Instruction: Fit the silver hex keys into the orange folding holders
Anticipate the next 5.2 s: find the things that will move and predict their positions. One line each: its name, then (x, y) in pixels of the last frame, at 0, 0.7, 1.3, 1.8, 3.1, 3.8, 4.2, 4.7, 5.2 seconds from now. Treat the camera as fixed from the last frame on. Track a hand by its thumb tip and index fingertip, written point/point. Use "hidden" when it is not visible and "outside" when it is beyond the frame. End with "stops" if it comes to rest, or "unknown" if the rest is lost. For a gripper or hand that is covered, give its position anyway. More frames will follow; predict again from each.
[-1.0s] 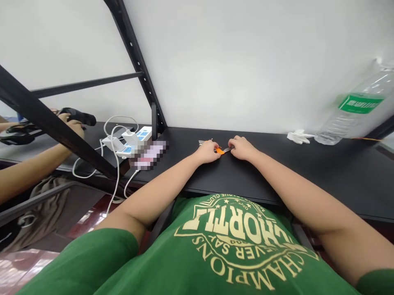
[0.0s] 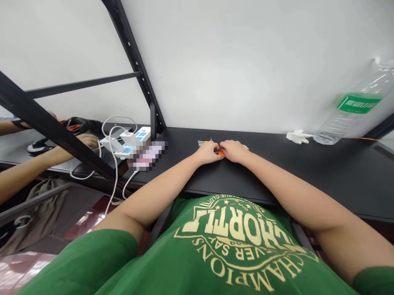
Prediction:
orange hex key holder: (220, 153) (222, 152) (221, 152) (221, 152) (221, 153) (218, 151) (215, 144) (217, 143) (220, 148)
large silver hex key: hidden hidden hidden hidden hidden hidden (233, 153) (227, 146) (225, 148)
left hand: (223, 157)/(220, 155) (222, 156)/(220, 152) (222, 156)/(218, 153) (222, 156)/(218, 153) (222, 156)/(219, 152) (220, 157)/(218, 147) (216, 147)/(216, 145) (217, 146)/(218, 145) (222, 151)/(222, 147)
right hand: (222, 149)/(222, 151) (234, 147)/(232, 150) (238, 140)/(235, 142) (246, 142)/(243, 142) (247, 145)/(240, 146) (243, 150)/(240, 152) (244, 158)/(243, 156) (237, 148)/(236, 148) (226, 152)/(225, 150)

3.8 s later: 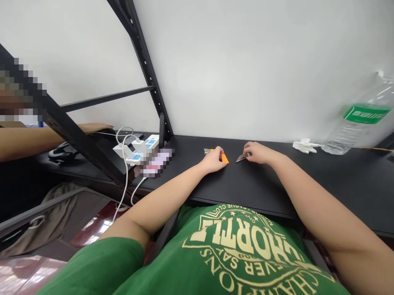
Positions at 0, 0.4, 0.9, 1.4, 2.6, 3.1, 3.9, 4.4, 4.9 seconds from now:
large silver hex key: hidden (240, 161) (234, 154) (232, 156) (230, 158) stops
long silver hex key: hidden hidden hidden hidden hidden (237, 160) (233, 153) stops
left hand: (226, 164)/(224, 155) (222, 155)/(222, 153) (224, 154)/(225, 152) (229, 158)/(229, 154) (228, 162)/(227, 150) (226, 162)/(228, 151) (226, 160)/(227, 150) (225, 162)/(229, 152) (228, 162)/(229, 152)
right hand: (249, 158)/(246, 159) (250, 166)/(249, 164) (243, 156)/(242, 156) (233, 160)/(232, 158) (249, 156)/(245, 156) (247, 160)/(246, 160) (240, 155)/(238, 154) stops

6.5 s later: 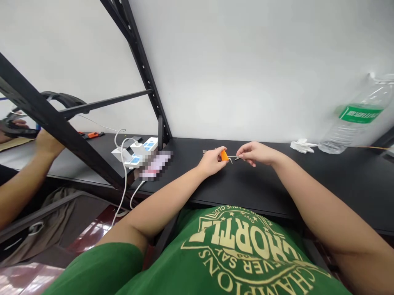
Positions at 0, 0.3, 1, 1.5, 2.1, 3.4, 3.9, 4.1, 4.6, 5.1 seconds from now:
medium silver hex key: hidden hidden hidden hidden (239, 160) (228, 160) hidden hidden hidden hidden
medium silver hex key: hidden hidden hidden hidden hidden hidden hidden hidden (240, 157) (231, 156)
left hand: (227, 162)/(228, 151) (229, 165)/(231, 155) (224, 164)/(227, 160) (229, 159)/(229, 148) (227, 162)/(227, 152) (225, 163)/(225, 155) (227, 163)/(226, 150) (226, 163)/(226, 148) (226, 163)/(227, 153) (224, 163)/(227, 155)
right hand: (238, 158)/(238, 158) (232, 160)/(234, 159) (225, 161)/(226, 161) (248, 156)/(244, 156) (248, 162)/(247, 162) (225, 163)/(227, 164) (244, 156)/(238, 153) (248, 155)/(243, 155) (247, 156)/(245, 158) (238, 163)/(238, 160)

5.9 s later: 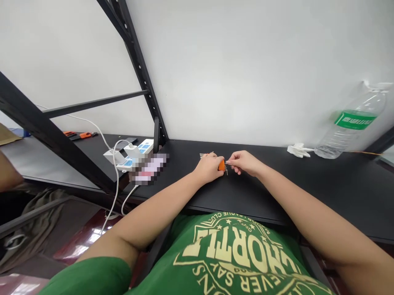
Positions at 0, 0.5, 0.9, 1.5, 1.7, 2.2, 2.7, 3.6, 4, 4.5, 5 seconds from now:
thin silver hex key: hidden (237, 159) (237, 159) (237, 159) (237, 159) (239, 160) (230, 164) (230, 162) hidden hidden hidden
right hand: (224, 163)/(231, 164) (238, 154)/(237, 156) (243, 160)/(239, 159) (242, 160)/(238, 159) (242, 159)/(239, 161) (243, 160)/(241, 163) (237, 170)/(236, 168) (231, 166)/(234, 167) (226, 149)/(229, 157) (237, 154)/(234, 154) (245, 162)/(243, 162)

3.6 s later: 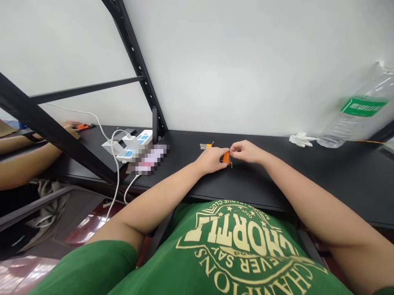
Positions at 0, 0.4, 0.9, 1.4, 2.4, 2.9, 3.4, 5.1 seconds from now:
orange hex key holder: (226, 157) (228, 155) (224, 154) (224, 156) (219, 155) (220, 155) (220, 155) (215, 149)
small silver hex key: hidden hidden (237, 149) (238, 149) (226, 154) (227, 154) (226, 154) hidden
right hand: (230, 155)/(233, 157) (226, 138)/(229, 146) (237, 143)/(234, 144) (244, 152)/(243, 152) (229, 157)/(229, 159) (231, 157)/(230, 158) (229, 155)/(229, 157) (212, 152)/(214, 153)

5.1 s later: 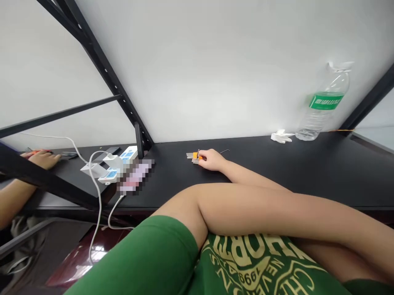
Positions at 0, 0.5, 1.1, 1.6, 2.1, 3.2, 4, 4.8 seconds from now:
orange hex key holder: (201, 158) (200, 159) (210, 159) (210, 158) (203, 156) (201, 155) (204, 159) (204, 160)
tiny silver hex key: (225, 151) (225, 151) hidden hidden hidden hidden (222, 153) (207, 157)
right hand: (198, 162)/(201, 162) (199, 162)/(202, 163) (201, 156)/(206, 160) (207, 139)/(209, 155) (205, 151)/(207, 155) (207, 157)/(206, 155) (224, 156)/(223, 156) (212, 158)/(211, 158)

